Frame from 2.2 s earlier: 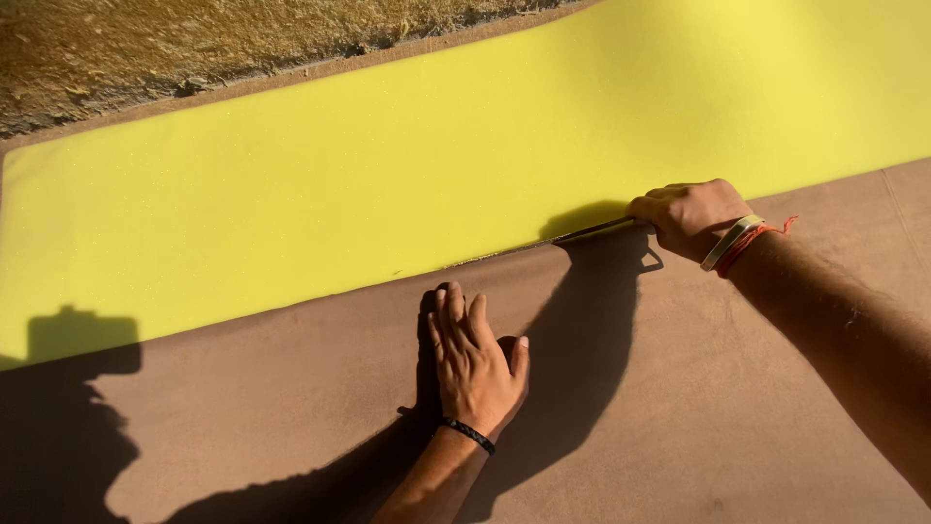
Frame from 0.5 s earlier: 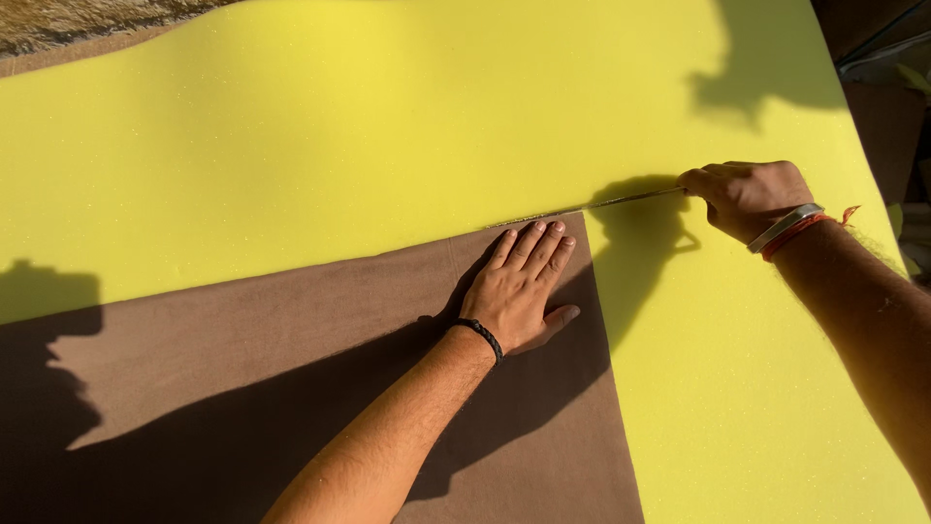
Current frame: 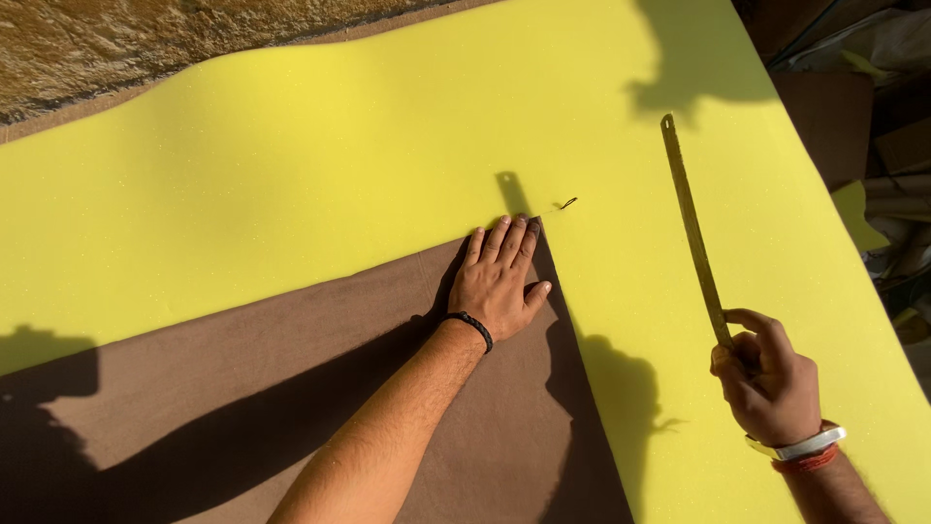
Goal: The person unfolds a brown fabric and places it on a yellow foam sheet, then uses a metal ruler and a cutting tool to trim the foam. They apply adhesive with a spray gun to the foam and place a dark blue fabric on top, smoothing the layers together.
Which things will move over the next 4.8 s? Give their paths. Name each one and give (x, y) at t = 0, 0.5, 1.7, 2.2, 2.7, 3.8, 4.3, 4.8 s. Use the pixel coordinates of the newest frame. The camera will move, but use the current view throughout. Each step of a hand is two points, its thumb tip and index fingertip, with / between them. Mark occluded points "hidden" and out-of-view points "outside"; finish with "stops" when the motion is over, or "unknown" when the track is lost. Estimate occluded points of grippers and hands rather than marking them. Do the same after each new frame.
flat metal cutting blade: (697, 240) (582, 307) (577, 343) (639, 520) outside outside outside outside
left hand: (545, 283)/(528, 224) (541, 273)/(526, 214) (537, 308)/(515, 252) outside/(554, 479) outside outside (233, 467)/(258, 462) (218, 391)/(167, 362)
right hand: (719, 351)/(731, 316) (608, 391)/(619, 364) (592, 400)/(595, 365) outside outside (488, 519)/(461, 506) (362, 498)/(348, 440) (289, 343)/(301, 281)

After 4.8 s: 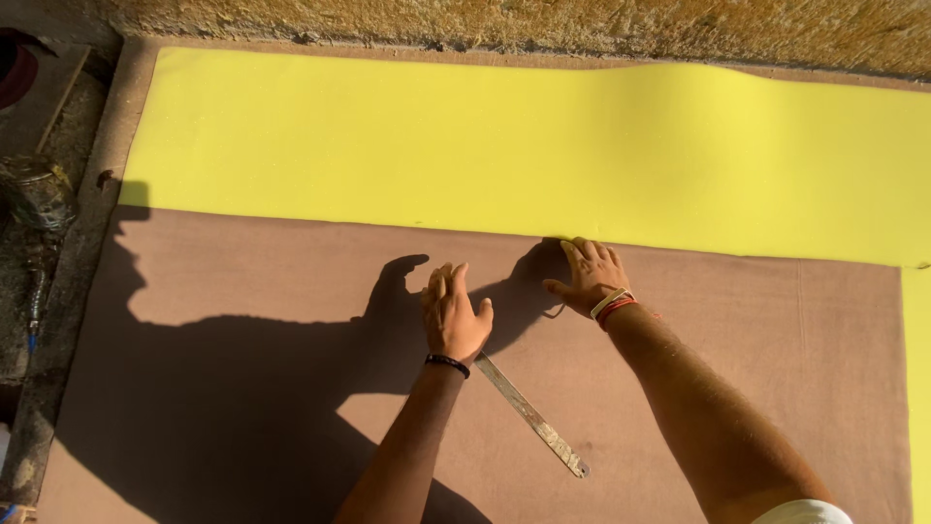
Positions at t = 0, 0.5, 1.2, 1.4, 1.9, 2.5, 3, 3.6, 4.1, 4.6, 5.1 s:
flat metal cutting blade: (529, 415) (529, 415) (529, 415) (529, 415) (529, 415) (529, 415) (529, 415) (529, 415) (517, 379) (473, 338) (274, 134)
large yellow foam sheet: (640, 160) (640, 160) (702, 97) (646, 101) outside (878, 344) outside outside stops
left hand: (485, 299)/(461, 262) (516, 292)/(488, 244) (500, 287)/(470, 241) (499, 275)/(471, 233) (530, 262)/(508, 230) (734, 446)/(723, 400) (707, 432)/(690, 399) (653, 447)/(641, 401) (459, 463)/(438, 430) (334, 482)/(331, 458) (244, 454)/(247, 437)
right hand: (549, 284)/(569, 239) (563, 224)/(559, 229) (663, 82)/(653, 94) outside outside outside/(920, 510) outside (776, 398)/(764, 390) (561, 384)/(577, 347) (483, 355)/(486, 340) (300, 222)/(310, 218)

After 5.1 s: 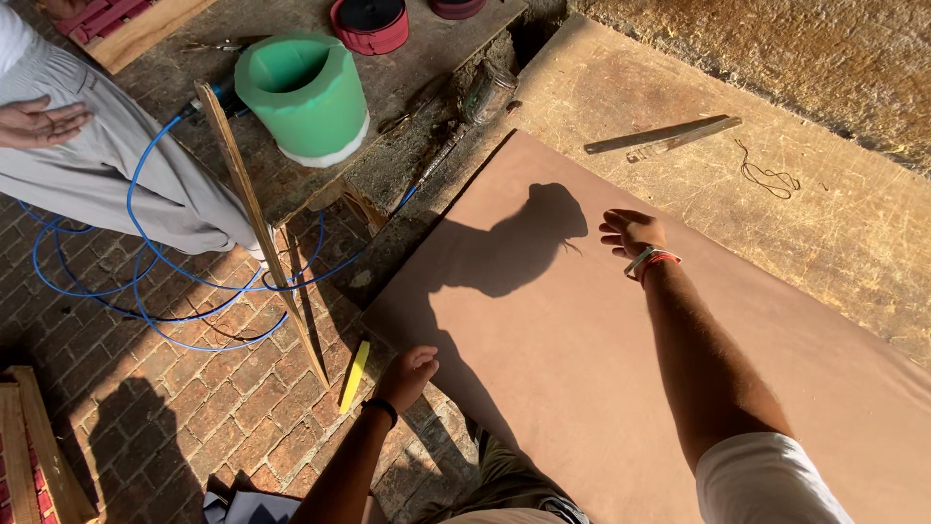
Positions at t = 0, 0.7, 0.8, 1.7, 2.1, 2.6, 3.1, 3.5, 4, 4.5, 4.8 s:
brown fabric with dark blue backing: (626, 357) (691, 402) (697, 406) (851, 519) outside stops
glue-crusted metal spray gun: (480, 105) (480, 105) (480, 105) (480, 105) (480, 105) (480, 105) (480, 105) (486, 119) (476, 108) (544, 157) (690, 212)
blue air hose: (342, 265) (342, 265) (342, 265) (342, 265) (342, 265) (342, 265) (324, 284) (286, 281) (282, 262) (270, 312) (475, 413)
left hand: (437, 361)/(436, 348) (418, 284)/(415, 278) (427, 283)/(424, 277) (627, 432)/(632, 424) (627, 442)/(628, 430) (511, 344)/(511, 335) (444, 219)/(429, 200) (480, 196)/(463, 192) (468, 206)/(459, 201) (499, 318)/(500, 264) (431, 423)/(422, 423)
right hand: (608, 210)/(606, 210) (573, 367)/(568, 364) (555, 376)/(550, 374) outside outside (636, 366)/(628, 357) (533, 287)/(530, 283) (510, 279)/(509, 276) (467, 253)/(490, 244) (522, 248)/(574, 225) (640, 276)/(651, 258)

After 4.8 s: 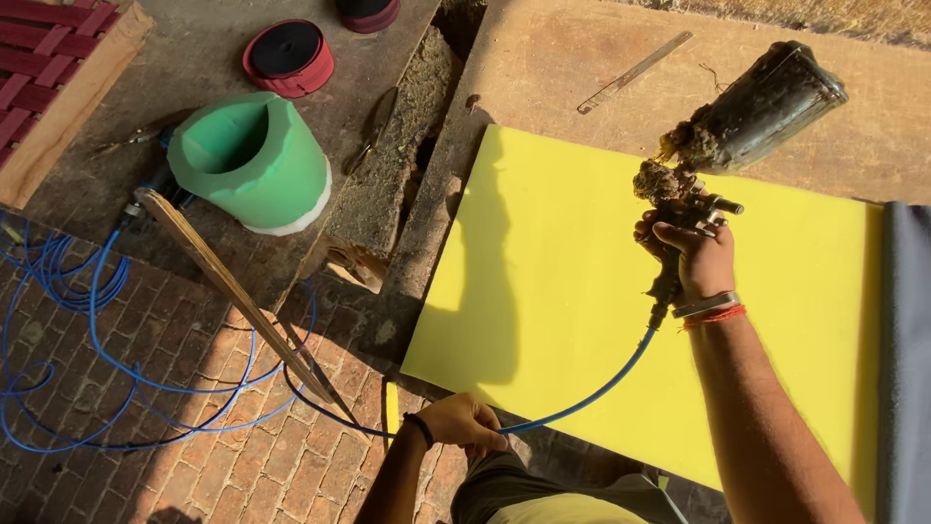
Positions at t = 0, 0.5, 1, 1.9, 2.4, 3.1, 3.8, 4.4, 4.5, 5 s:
glue-crusted metal spray gun: (713, 153) outside outside (693, 121) (638, 206) (648, 333) outside outside outside (847, 282)
blue air hose: (545, 419) outside outside outside outside outside outside outside outside outside
left hand: (505, 446)/(493, 447) (663, 493)/(635, 476) (656, 491)/(629, 477) (513, 461)/(489, 456) (506, 474)/(478, 464) outside/(517, 517) outside (680, 496)/(648, 468) (662, 489)/(629, 464) (607, 522)/(568, 506)
right hand: (659, 228)/(663, 207) (924, 312)/(923, 305) outside (652, 170)/(660, 169) (622, 241)/(622, 218) (620, 337)/(612, 314) outside outside (928, 328)/outside (762, 303)/(757, 260)

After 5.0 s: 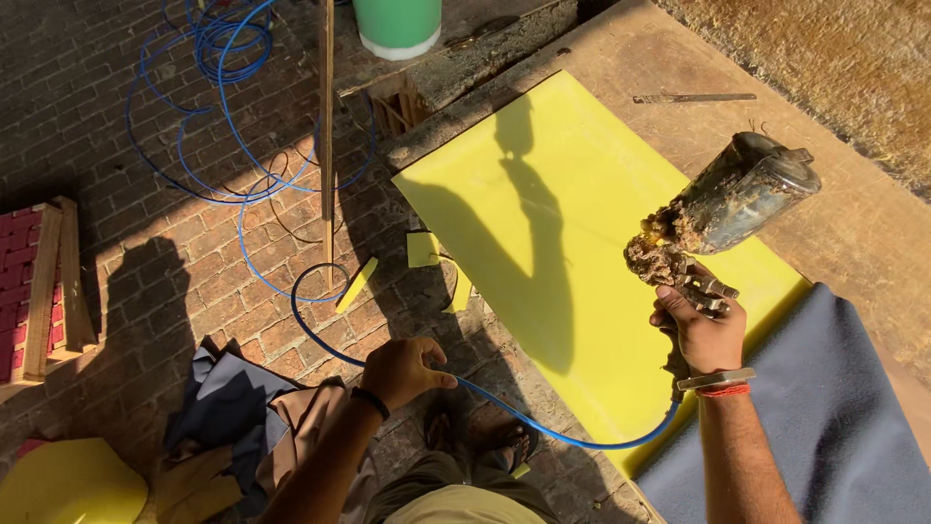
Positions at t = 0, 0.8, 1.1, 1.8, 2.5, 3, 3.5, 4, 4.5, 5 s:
glue-crusted metal spray gun: (706, 230) (724, 436) (840, 475) (861, 316) outside (777, 392) (668, 257) (620, 167) (512, 61) (517, 62)
blue air hose: (516, 413) (502, 502) (526, 501) (558, 448) (603, 478) (590, 523) (501, 418) (434, 329) (382, 252) (363, 167)
left hand: (453, 386)/(435, 363) (478, 423)/(478, 387) (486, 424)/(486, 388) (499, 409)/(484, 380) (543, 422)/(530, 392) (530, 447)/(519, 411) (452, 373)/(440, 345) (392, 299)/(384, 279) (342, 235)/(340, 222) (328, 240)/(329, 237)
right hand: (665, 286)/(685, 261) (689, 475)/(712, 457) (758, 488)/(782, 475) (764, 353)/(785, 326) (829, 417)/(850, 398) (719, 435)/(721, 405) (644, 319)/(668, 294) (605, 242)/(631, 225) (501, 137)/(525, 141) (506, 141)/(536, 144)

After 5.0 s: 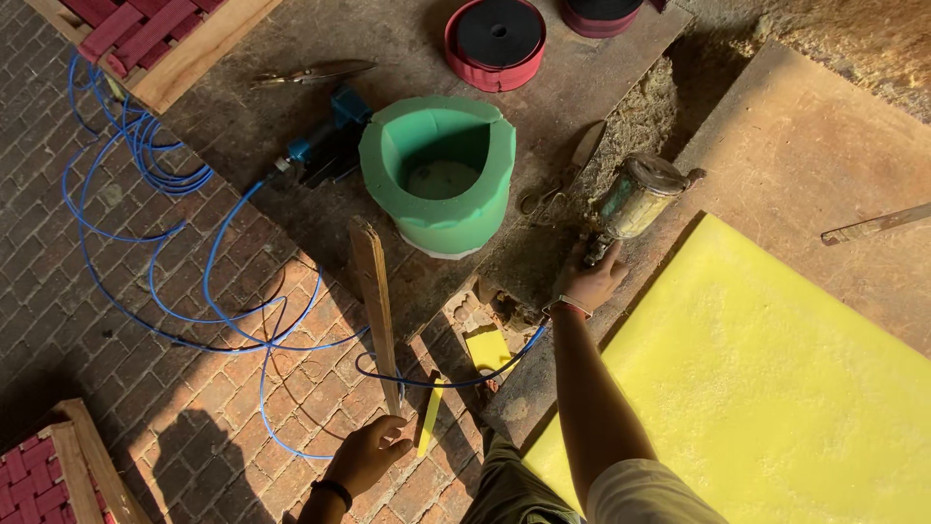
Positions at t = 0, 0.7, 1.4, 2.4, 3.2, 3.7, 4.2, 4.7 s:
glue-crusted metal spray gun: (630, 211) (637, 233) stops
blue air hose: (444, 384) outside stops
left hand: (410, 442)/(402, 422) (446, 439)/(439, 415) outside/(693, 523) outside outside outside outside outside
right hand: (581, 241)/(622, 239) (554, 272)/(591, 253) outside outside outside outside outside outside

